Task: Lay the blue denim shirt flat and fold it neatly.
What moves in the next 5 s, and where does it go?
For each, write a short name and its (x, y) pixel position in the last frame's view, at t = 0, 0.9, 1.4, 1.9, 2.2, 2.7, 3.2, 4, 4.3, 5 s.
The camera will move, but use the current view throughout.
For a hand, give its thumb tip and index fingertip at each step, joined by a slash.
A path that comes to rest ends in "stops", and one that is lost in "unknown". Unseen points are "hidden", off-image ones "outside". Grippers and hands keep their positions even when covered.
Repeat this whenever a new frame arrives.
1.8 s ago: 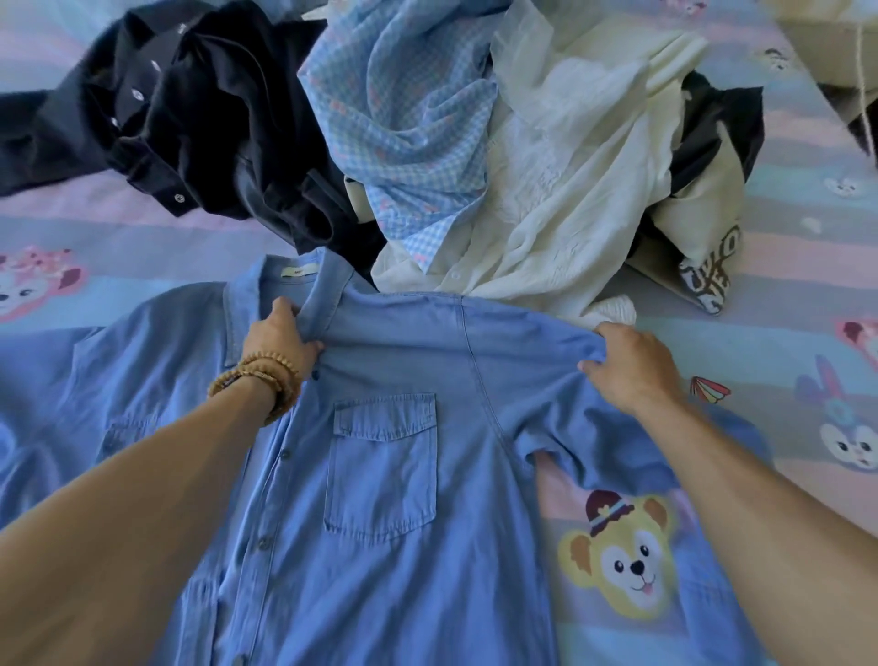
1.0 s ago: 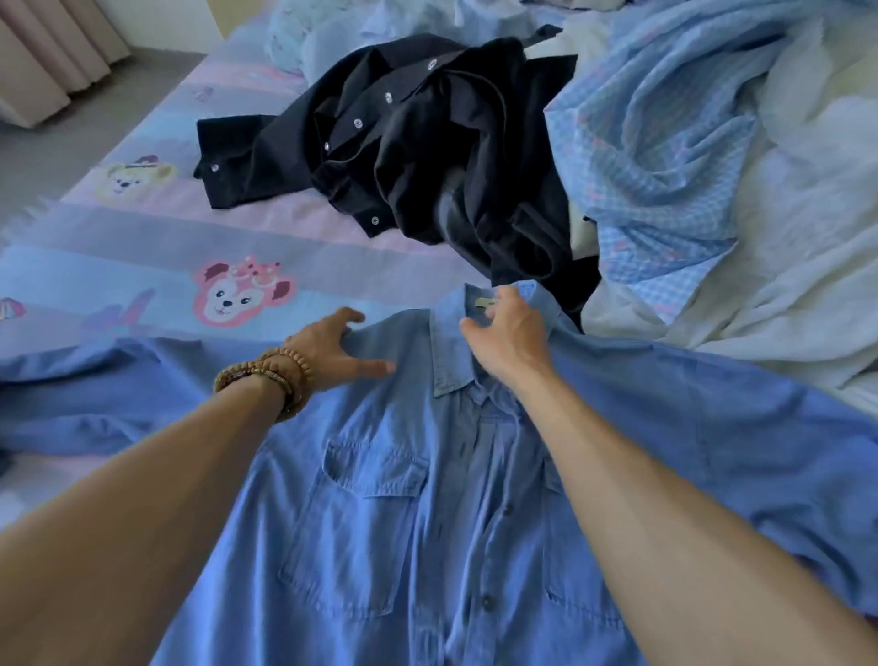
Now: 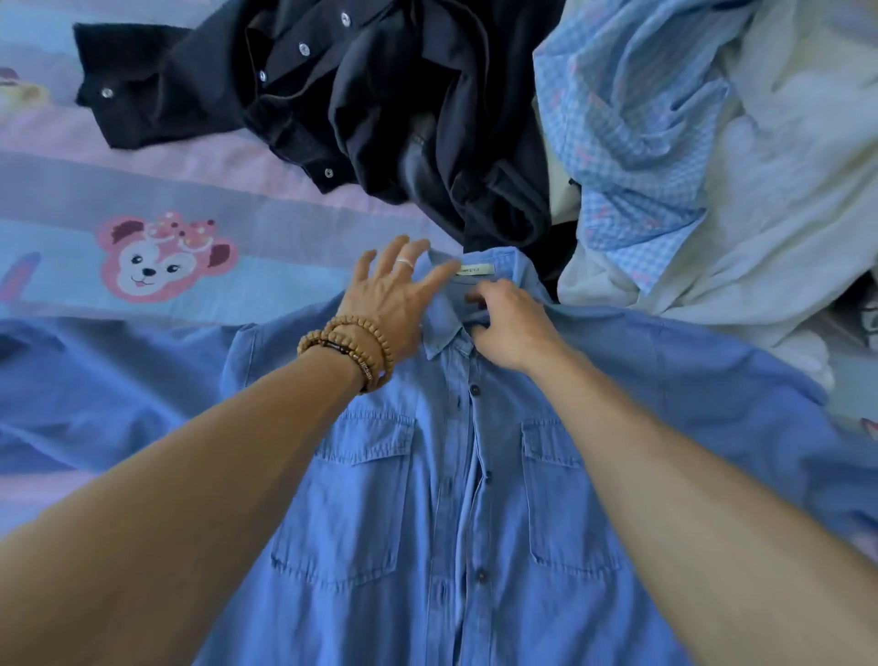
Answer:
blue denim shirt: (464, 515) (459, 566) (459, 536) (405, 503) (379, 520) (377, 528) outside (455, 623) (463, 619) (399, 562)
left hand: (419, 327)/(447, 260) (425, 479)/(417, 409) (149, 361)/(145, 304) (77, 370)/(20, 374) (41, 382)/outside outside (84, 438)/(59, 457) (222, 490)/(240, 400) (189, 490)/(215, 454) (182, 535)/(183, 504)
right hand: (481, 325)/(469, 302) (470, 480)/(452, 490) (239, 396)/(284, 337) (300, 339)/(297, 267) (313, 292)/(309, 289) (183, 419)/(248, 363) (237, 500)/(223, 515) (658, 535)/(658, 548) (682, 562)/(680, 567) (253, 328)/(279, 333)

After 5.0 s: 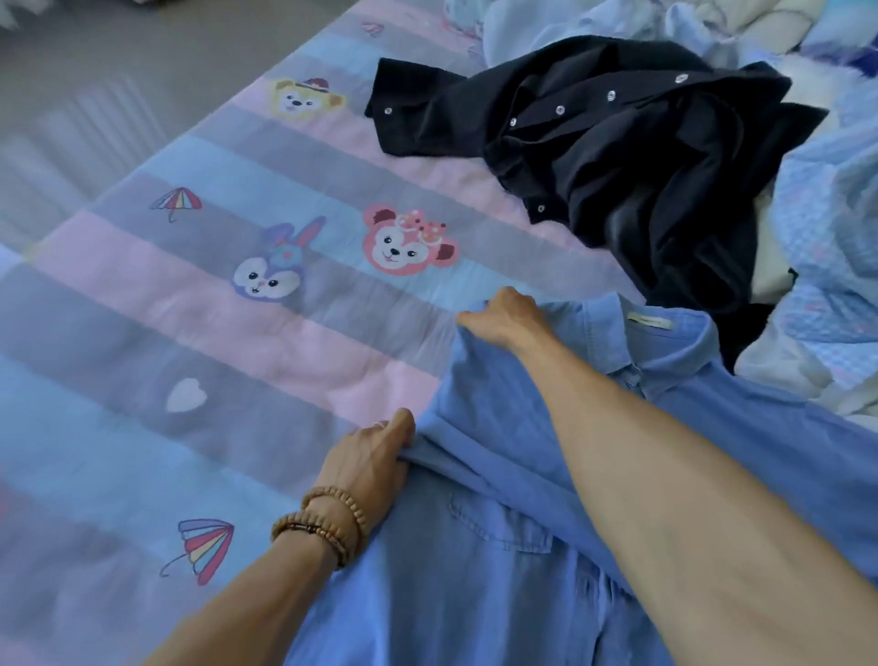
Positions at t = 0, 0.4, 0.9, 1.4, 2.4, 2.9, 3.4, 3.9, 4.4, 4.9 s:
blue denim shirt: (562, 549) (546, 569) (554, 623) outside (607, 611) (591, 582) (587, 591) (604, 630) (637, 657) (651, 616)
left hand: (396, 460)/(405, 436) (389, 470)/(368, 452) (344, 595)/(336, 561) (435, 615)/(419, 573) (462, 433)/(438, 434) (404, 440)/(401, 445) (390, 461)/(378, 469) outside (553, 656)/(533, 593) outside
right hand: (466, 317)/(485, 327) (452, 310)/(475, 311) (483, 415)/(509, 385) (708, 583)/(709, 559) (670, 552)/(670, 505) (625, 400)/(617, 414) (577, 405)/(581, 389) (479, 652)/(479, 587) (750, 658)/(720, 609) outside

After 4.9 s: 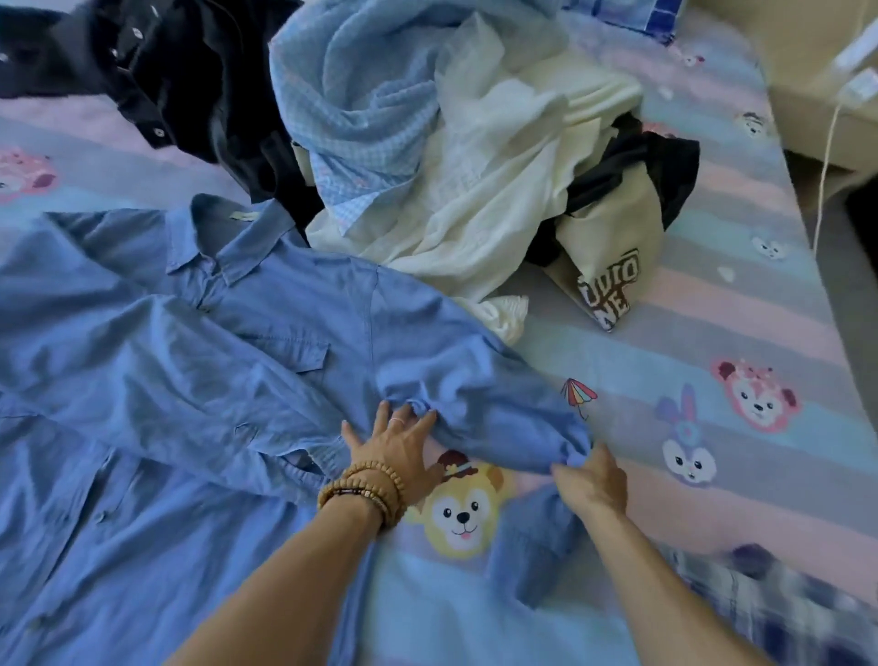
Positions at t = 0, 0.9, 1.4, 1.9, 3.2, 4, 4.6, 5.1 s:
blue denim shirt: (151, 439) (112, 465) (98, 489) (103, 475) (128, 457) (97, 453) (28, 498) (66, 530)
left hand: (444, 463)/(433, 404) (103, 436)/(116, 463) (11, 453)/outside (18, 462)/(7, 472) (394, 460)/(400, 403) (0, 445)/outside outside outside
right hand: (551, 463)/(578, 460) (197, 391)/(205, 390) (287, 439)/(299, 391) (159, 387)/(151, 342) (401, 274)/(393, 282) (167, 339)/(175, 322) outside (83, 313)/(44, 312)

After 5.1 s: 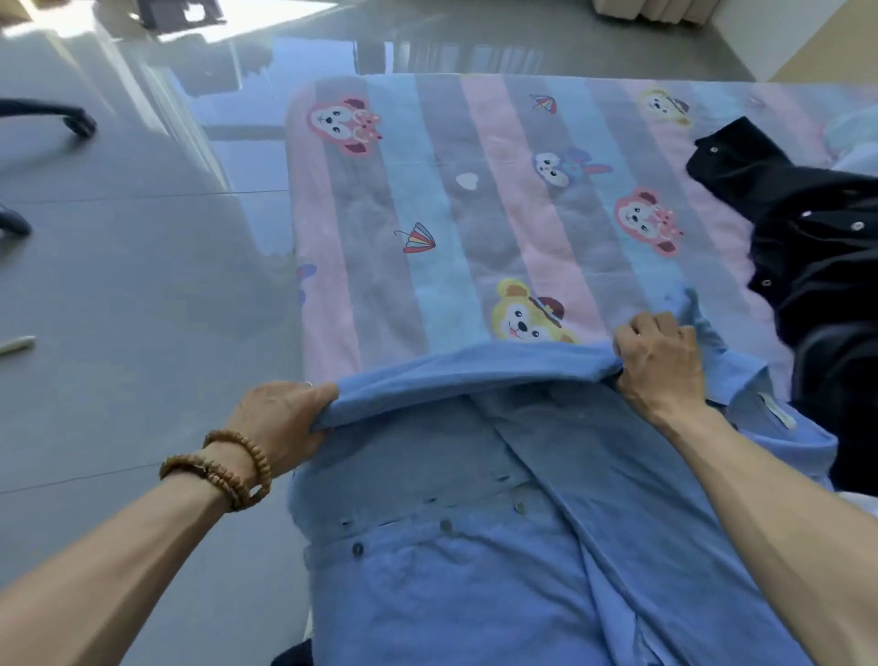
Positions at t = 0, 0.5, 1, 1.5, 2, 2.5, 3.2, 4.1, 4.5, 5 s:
blue denim shirt: (521, 508) (539, 575) (558, 534) (561, 504) (539, 538) (500, 573) (482, 587) (508, 582) (527, 574) (554, 612)
left hand: (305, 447)/(309, 422) (359, 596)/(361, 565) (496, 407)/(469, 404) (471, 379)/(449, 398) (398, 454)/(363, 457) (274, 451)/(263, 477) (232, 518)/(285, 444) outside/(491, 643) outside outside
right hand: (650, 382)/(638, 362) (677, 455)/(675, 454) (708, 412)/(694, 402) (745, 363)/(746, 370) (559, 409)/(577, 387) (421, 498)/(449, 499) (365, 539)/(396, 552) outside outside/(723, 633) outside

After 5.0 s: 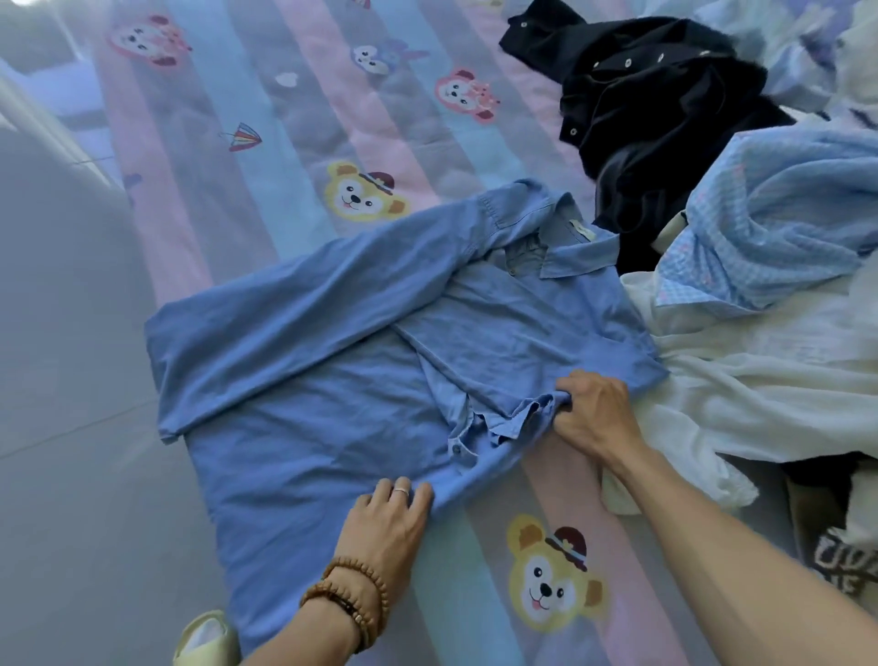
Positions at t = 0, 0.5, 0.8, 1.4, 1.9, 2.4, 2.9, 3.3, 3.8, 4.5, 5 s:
blue denim shirt: (391, 398) (388, 338) (390, 342) (390, 323) (396, 316) (379, 330) (327, 338) (269, 353) (151, 320) (361, 324) (358, 324)
left hand: (374, 590)/(408, 519) (194, 398)/(201, 396) (277, 369)/(271, 349) (474, 350)/(469, 306) (473, 350)/(466, 308) (318, 408)/(364, 356) (158, 376)/(150, 365) (61, 378)/(60, 369) (16, 285)/(32, 304) (349, 234)/(326, 245) (205, 289)/(194, 300)
right hand: (562, 411)/(568, 411) (505, 275)/(498, 276) (500, 287)/(515, 290) (613, 270)/(612, 267) (533, 320)/(536, 311) (418, 389)/(450, 402) (170, 498)/(173, 504) (101, 569)/(74, 577) (60, 555)/(75, 561) (415, 431)/(442, 430) (325, 496)/(294, 520)

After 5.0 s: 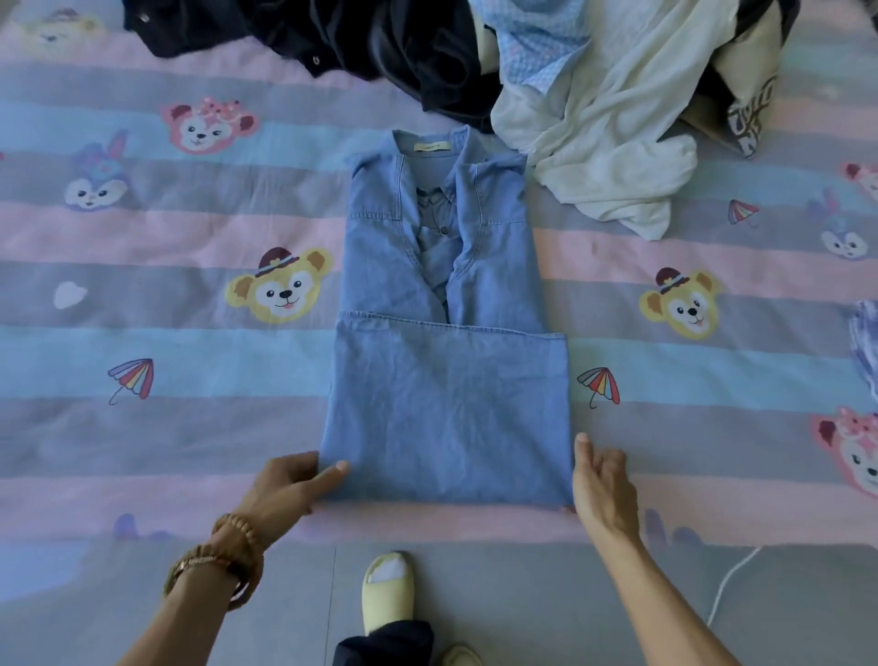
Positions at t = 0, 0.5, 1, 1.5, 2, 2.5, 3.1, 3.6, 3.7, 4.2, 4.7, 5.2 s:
blue denim shirt: (446, 343) (448, 352) (446, 365) (444, 347) (441, 218) (440, 234) (445, 232) (449, 244) (446, 243) (446, 238) (447, 251) (451, 241)
left hand: (355, 467)/(336, 493) (339, 488)/(320, 509) (297, 446)/(366, 377) (352, 410)/(392, 349) (359, 214)/(355, 242) (343, 252)/(336, 284) (324, 308)/(335, 309) (349, 280)/(328, 306) (345, 268)/(331, 297) (347, 156)/(338, 171) (399, 223)/(381, 199) (375, 199)/(371, 232)
right hand: (579, 435)/(584, 470) (574, 474)/(587, 458) (588, 416)/(540, 383) (532, 366)/(513, 355) (519, 212)/(523, 231) (545, 251)/(546, 275) (569, 311)/(560, 304) (552, 259)/(571, 276) (549, 253)/(565, 269) (528, 160)/(539, 173) (493, 217)/(500, 194) (525, 240)/(529, 248)

